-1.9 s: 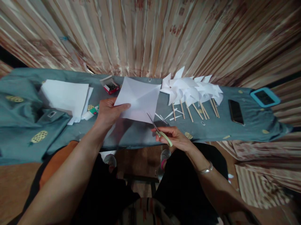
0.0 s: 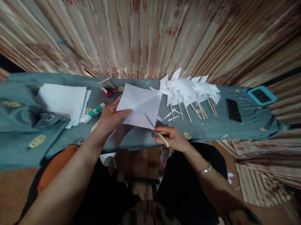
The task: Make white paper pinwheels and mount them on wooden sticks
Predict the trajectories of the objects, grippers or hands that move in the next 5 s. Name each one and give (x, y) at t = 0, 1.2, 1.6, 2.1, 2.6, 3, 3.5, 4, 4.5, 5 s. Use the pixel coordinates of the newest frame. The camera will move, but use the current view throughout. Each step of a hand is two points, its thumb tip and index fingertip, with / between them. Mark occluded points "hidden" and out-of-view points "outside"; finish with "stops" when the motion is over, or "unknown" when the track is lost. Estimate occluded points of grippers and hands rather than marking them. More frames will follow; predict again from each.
creased white paper square: (140, 105) (142, 108) (142, 108) (142, 108) (142, 109) (128, 100) (148, 129) (158, 103) (140, 108) (117, 92)
scissors with pale green handles: (156, 131) (156, 131) (156, 131) (156, 131) (156, 132) (171, 130) (172, 121) (181, 105) (164, 111) (153, 128)
left hand: (133, 111)/(130, 109) (136, 114)/(133, 107) (136, 115)/(133, 109) (137, 115)/(134, 109) (136, 115)/(133, 110) (124, 108)/(120, 105) (140, 127)/(139, 124) (139, 114)/(131, 98) (144, 118)/(138, 107) (123, 102)/(117, 95)
right hand: (153, 143)/(150, 136) (152, 142)/(153, 138) (152, 143)/(151, 138) (152, 143)/(150, 136) (152, 146)/(151, 138) (172, 142)/(164, 135) (164, 125)/(164, 109) (169, 109)/(173, 103) (151, 117)/(155, 110) (147, 137)/(148, 128)

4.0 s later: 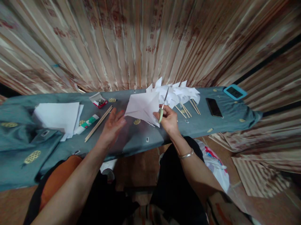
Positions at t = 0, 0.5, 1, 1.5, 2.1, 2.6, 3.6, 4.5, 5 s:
creased white paper square: (143, 109) (128, 115) (107, 104) (115, 106) (117, 106) (117, 107) (117, 107) (120, 109) (120, 109)
scissors with pale green handles: (163, 108) (149, 114) (142, 131) (139, 134) stops
left hand: (126, 120)/(120, 108) (132, 123)/(127, 115) (113, 112)/(108, 107) (120, 115)/(113, 108) (121, 115)/(115, 109) (120, 115)/(119, 113) (120, 115)/(116, 112) (122, 117)/(117, 110) (121, 117)/(119, 112)
right hand: (153, 113)/(156, 108) (138, 121)/(142, 115) (137, 140)/(139, 132) (134, 141)/(135, 140) stops

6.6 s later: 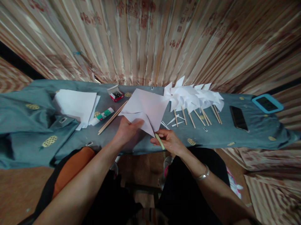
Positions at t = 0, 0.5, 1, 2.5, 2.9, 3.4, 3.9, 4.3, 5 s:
creased white paper square: (144, 110) (145, 110) (145, 110) (155, 127) (161, 118) (152, 110) (128, 97) (132, 98) (136, 100)
scissors with pale green handles: (156, 134) (156, 133) (156, 133) (178, 117) (184, 112) (178, 110) (160, 130) (153, 135) (153, 135)
right hand: (149, 143)/(151, 140) (149, 142)/(149, 137) (149, 142)/(153, 139) (173, 121)/(170, 120) (173, 116)/(174, 116) (166, 113)/(168, 115) (155, 134)/(151, 131) (149, 142)/(145, 139) (148, 142)/(145, 139)

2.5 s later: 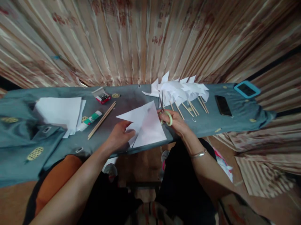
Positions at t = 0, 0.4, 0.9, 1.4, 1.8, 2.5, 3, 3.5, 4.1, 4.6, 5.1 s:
creased white paper square: (143, 124) (148, 115) (139, 109) (114, 98) (118, 99) (122, 101) (122, 100) (122, 101) (120, 101) (121, 101) (125, 103)
scissors with pale green handles: (164, 112) (169, 107) (163, 106) (148, 126) (142, 133) stops
right hand: (159, 116)/(157, 116) (159, 112)/(161, 112) (152, 110)/(155, 111) (143, 131)/(141, 129) (138, 140)/(136, 137) (137, 140)/(136, 138) (138, 140)/(136, 137) (138, 140)/(136, 138) (137, 144)/(136, 138) (137, 143)/(137, 136) (137, 141)/(136, 135)

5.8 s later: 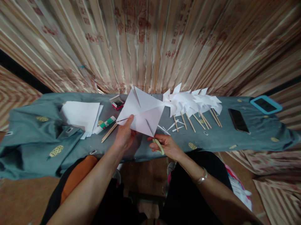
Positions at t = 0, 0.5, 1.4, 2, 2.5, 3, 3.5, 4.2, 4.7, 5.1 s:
creased white paper square: (141, 111) (141, 112) (144, 114) (144, 115) (136, 110) (144, 122) (150, 133) (147, 120) (124, 107) (134, 110)
scissors with pale green handles: (154, 137) (155, 138) (155, 137) (155, 137) (155, 145) (187, 119) (174, 124) (169, 121) (158, 139) (155, 141)
left hand: (133, 116)/(133, 112) (134, 116)/(134, 113) (136, 118)/(137, 114) (136, 118)/(137, 115) (127, 115)/(128, 111) (135, 121)/(134, 119) (141, 123)/(142, 124) (151, 128)/(147, 120) (134, 118)/(123, 108) (139, 120)/(126, 108)
right hand: (148, 148)/(148, 142) (148, 148)/(148, 142) (148, 147)/(149, 143) (148, 146)/(149, 143) (151, 157)/(149, 150) (178, 126)/(178, 118) (167, 134)/(168, 126) (157, 128)/(162, 122) (152, 147)/(151, 143) (150, 149)/(151, 149)

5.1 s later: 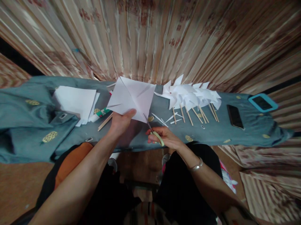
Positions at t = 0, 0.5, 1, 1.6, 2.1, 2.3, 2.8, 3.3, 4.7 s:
creased white paper square: (132, 99) (132, 99) (132, 99) (132, 99) (135, 101) (135, 102) (136, 102) (137, 103) (141, 106)
left hand: (137, 109)/(124, 96) (136, 109)/(124, 96) (136, 110)/(129, 99) (136, 110)/(130, 101) (139, 111)/(132, 101) (138, 111)/(131, 100) (140, 112)/(133, 102) (141, 113)/(136, 104) (145, 115)/(140, 104)

